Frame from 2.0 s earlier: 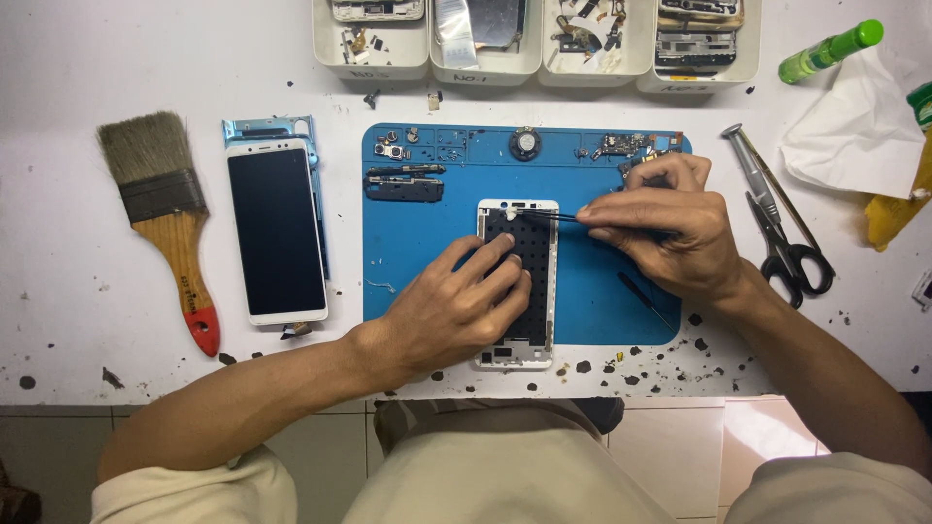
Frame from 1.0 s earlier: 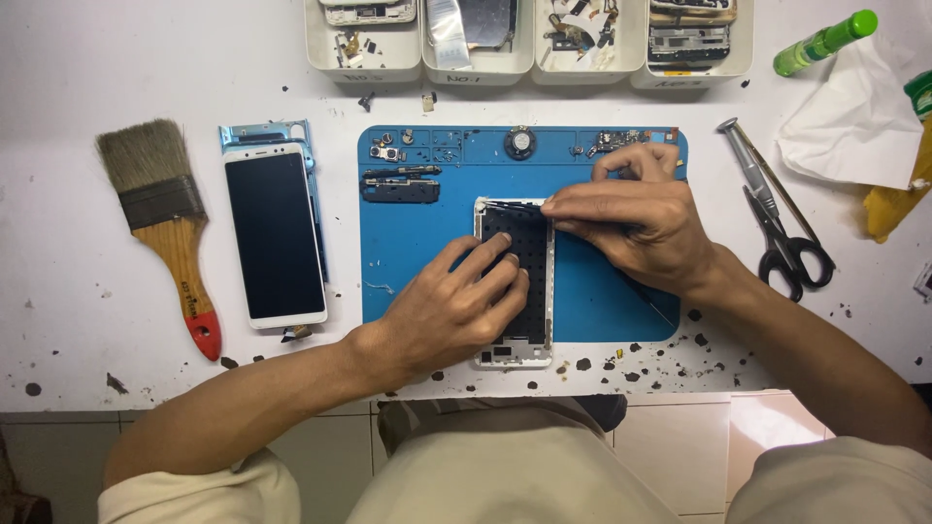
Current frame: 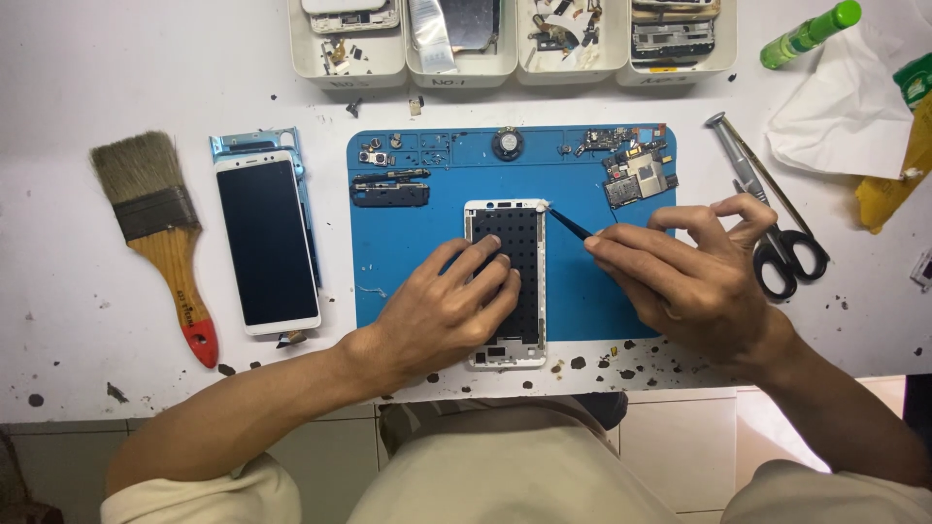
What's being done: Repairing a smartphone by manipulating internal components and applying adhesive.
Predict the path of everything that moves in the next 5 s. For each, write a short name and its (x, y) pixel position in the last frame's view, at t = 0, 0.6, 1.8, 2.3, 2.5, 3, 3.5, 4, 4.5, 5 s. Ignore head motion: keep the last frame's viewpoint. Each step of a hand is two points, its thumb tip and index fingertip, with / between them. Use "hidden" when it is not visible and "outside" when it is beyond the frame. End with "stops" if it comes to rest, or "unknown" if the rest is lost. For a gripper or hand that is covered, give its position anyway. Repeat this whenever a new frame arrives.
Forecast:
white phone frame with black dotted interior: (507, 284) (506, 283) (524, 276) (522, 272) stops
black tweezers: (594, 240) (660, 235) (607, 193) (567, 224) (546, 232) (547, 224) (546, 222) (542, 223) (567, 204) (538, 224)
small white cotton wad: (542, 207) (570, 190) (515, 172) (503, 192) (498, 191) (498, 190) stops
left hand: (504, 283)/(514, 276) (501, 278)/(516, 269) (474, 268)/(452, 237) (517, 331)/(519, 299) (526, 326)/(523, 293) (525, 322)/(524, 291) (524, 320)/(525, 295) stops
right hand: (599, 253)/(592, 245) (648, 243)/(656, 220) (607, 190)/(588, 175) (559, 236)/(541, 219) (552, 242)/(535, 228) (557, 238)/(537, 226) (558, 236)/(538, 224) (557, 237)/(535, 224) (567, 209)/(549, 202) (555, 237)/(533, 228)

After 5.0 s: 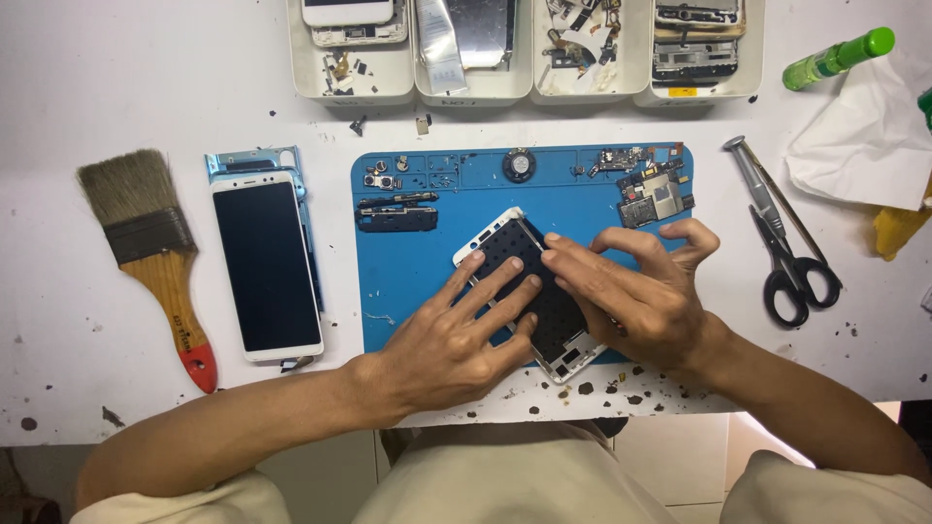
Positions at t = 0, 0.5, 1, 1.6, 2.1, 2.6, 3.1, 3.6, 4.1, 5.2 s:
black tweezers: (553, 256) (572, 246) (557, 260) (581, 246) (583, 243) (565, 250) (557, 260) (589, 239) (580, 246) (542, 259)
small white cotton wad: (515, 214) (517, 216) (517, 217) (517, 215) (505, 217) (516, 214) (519, 221) (519, 205) (510, 214) (492, 231)
right hand: (571, 270)/(548, 261) (574, 259)/(558, 249) (572, 276)/(547, 266) (585, 254)/(565, 243) (578, 239)/(554, 229) (579, 261)/(556, 254) (574, 274)/(551, 264) (587, 240)/(565, 228) (577, 245)/(555, 235) (558, 267)/(539, 257)

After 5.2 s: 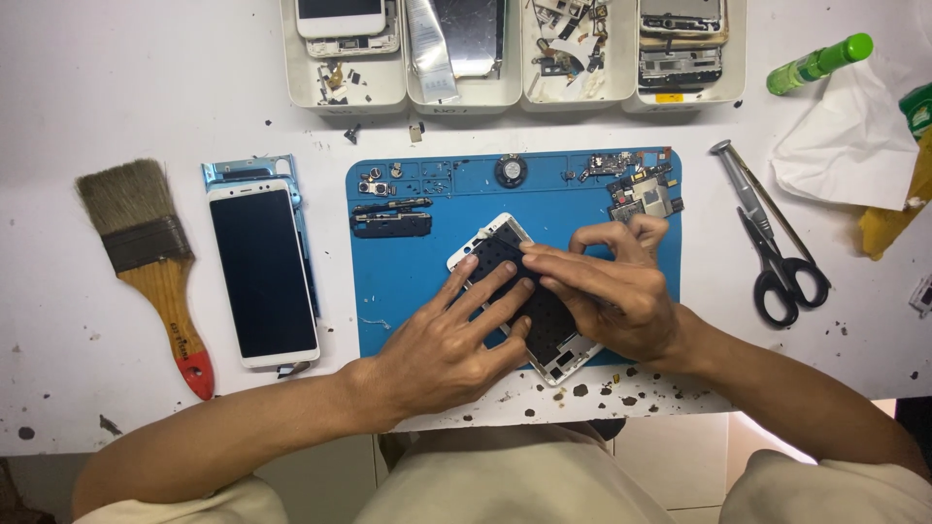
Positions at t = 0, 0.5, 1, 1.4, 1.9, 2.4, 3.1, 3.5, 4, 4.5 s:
black tweezers: (533, 262) (552, 257) (554, 255) (524, 270) (548, 267) (577, 248) (577, 250) (553, 257) (551, 255) (532, 265)
small white cotton wad: (484, 234) (508, 218) (507, 217) (486, 233) (509, 222) (510, 218) (509, 218) (508, 218) (506, 218) (492, 228)
right hand: (549, 269)/(530, 260) (561, 263)/(541, 255) (568, 264)/(546, 256) (541, 280)/(519, 271) (559, 274)/(535, 264) (576, 252)/(554, 241) (572, 254)/(553, 245) (563, 264)/(542, 256) (565, 261)/(542, 252) (546, 276)/(522, 263)

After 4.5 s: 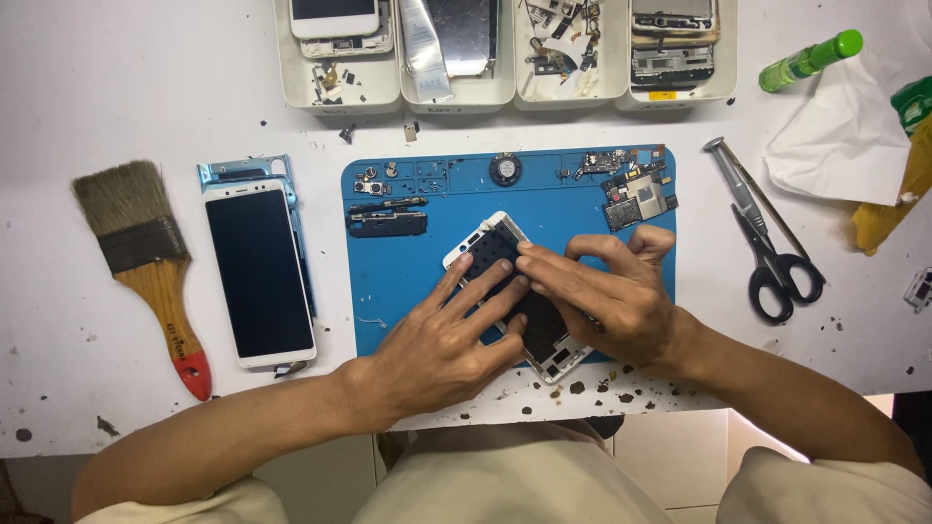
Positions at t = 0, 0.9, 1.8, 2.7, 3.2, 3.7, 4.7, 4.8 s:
black tweezers: (526, 262) (544, 251) (550, 253) (543, 251) (545, 257) (570, 248) (519, 269) (533, 262)
small white cotton wad: (486, 226) (503, 213) (505, 216) (494, 217) (504, 219) (501, 212) (478, 235) (498, 224)
right hand: (540, 273)/(516, 260) (555, 261)/(533, 250) (558, 263)/(536, 255) (553, 257)/(530, 251) (554, 266)/(533, 256) (566, 248)/(546, 236) (540, 282)/(516, 270) (547, 274)/(523, 263)

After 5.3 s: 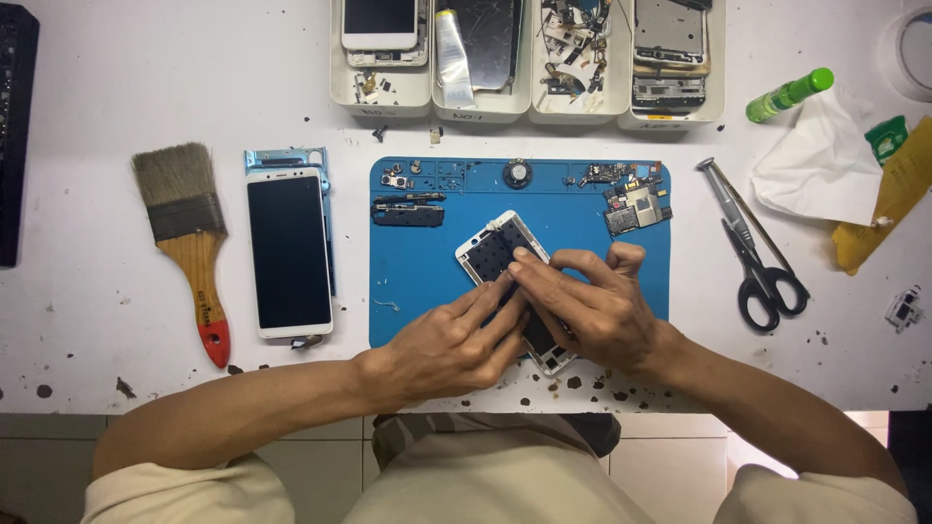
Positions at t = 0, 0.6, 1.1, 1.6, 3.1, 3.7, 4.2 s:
black tweezers: (521, 262) (546, 255) (537, 260) (665, 199) (731, 192) (729, 218) (762, 214)
small white cotton wad: (494, 226) (512, 216) (502, 225) (567, 210) (634, 243) (651, 238) (667, 234)
left hand: (522, 334)/(521, 322) (522, 337)/(523, 317) (522, 341)/(523, 318) (558, 392)/(532, 338) (500, 383)/(500, 376) (498, 374)/(500, 368) (495, 369)/(497, 365)
right hand: (534, 282)/(511, 267) (555, 267)/(533, 250) (552, 279)/(528, 264) (671, 192)/(651, 192) (714, 186)/(704, 189) (707, 222)/(707, 210) (743, 214)/(748, 199)

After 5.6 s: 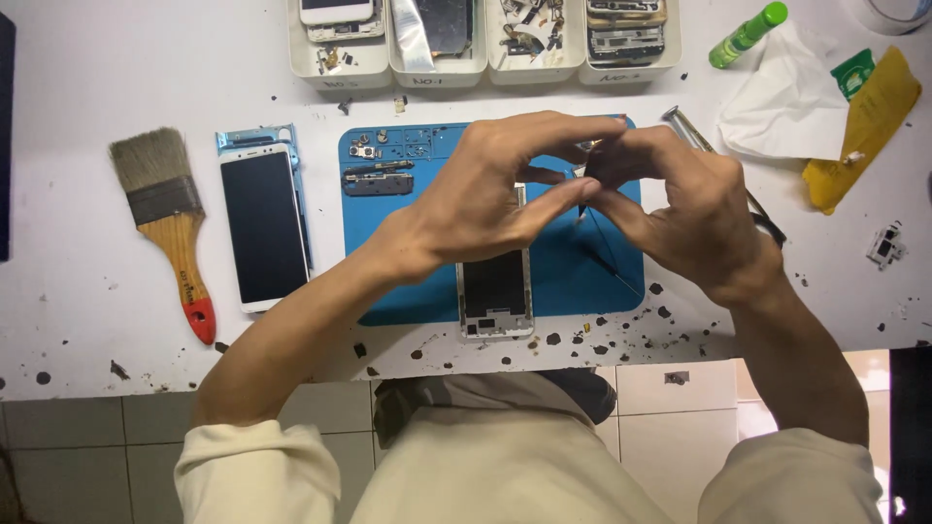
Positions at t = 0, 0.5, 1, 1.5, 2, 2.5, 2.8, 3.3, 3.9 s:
black tweezers: (590, 175) (571, 185) (575, 185) (581, 189) (576, 170) (565, 164) (528, 207) (564, 284) (669, 226)
small white cotton wad: (578, 220) (572, 208) (575, 205) (583, 205) stops
small black screwdriver: (606, 265) (592, 251) (653, 211) (619, 205) (610, 209) (653, 211) (641, 208) (636, 214) (636, 214)
left hand: (594, 188)/(618, 130) (587, 172)/(592, 160) (592, 180)/(596, 166) (596, 183)/(601, 169) (590, 168)/(593, 156) (574, 163)/(584, 144) (516, 247)/(537, 229) (584, 359)/(589, 360) (427, 295)/(443, 278)
right hand: (577, 193)/(604, 156) (586, 274)/(604, 233) (665, 207)/(667, 187) (624, 206)/(634, 194) (620, 222)/(618, 209) (645, 219)/(653, 193) (627, 225)/(640, 190) (576, 313)/(567, 288) (637, 232)/(641, 214)

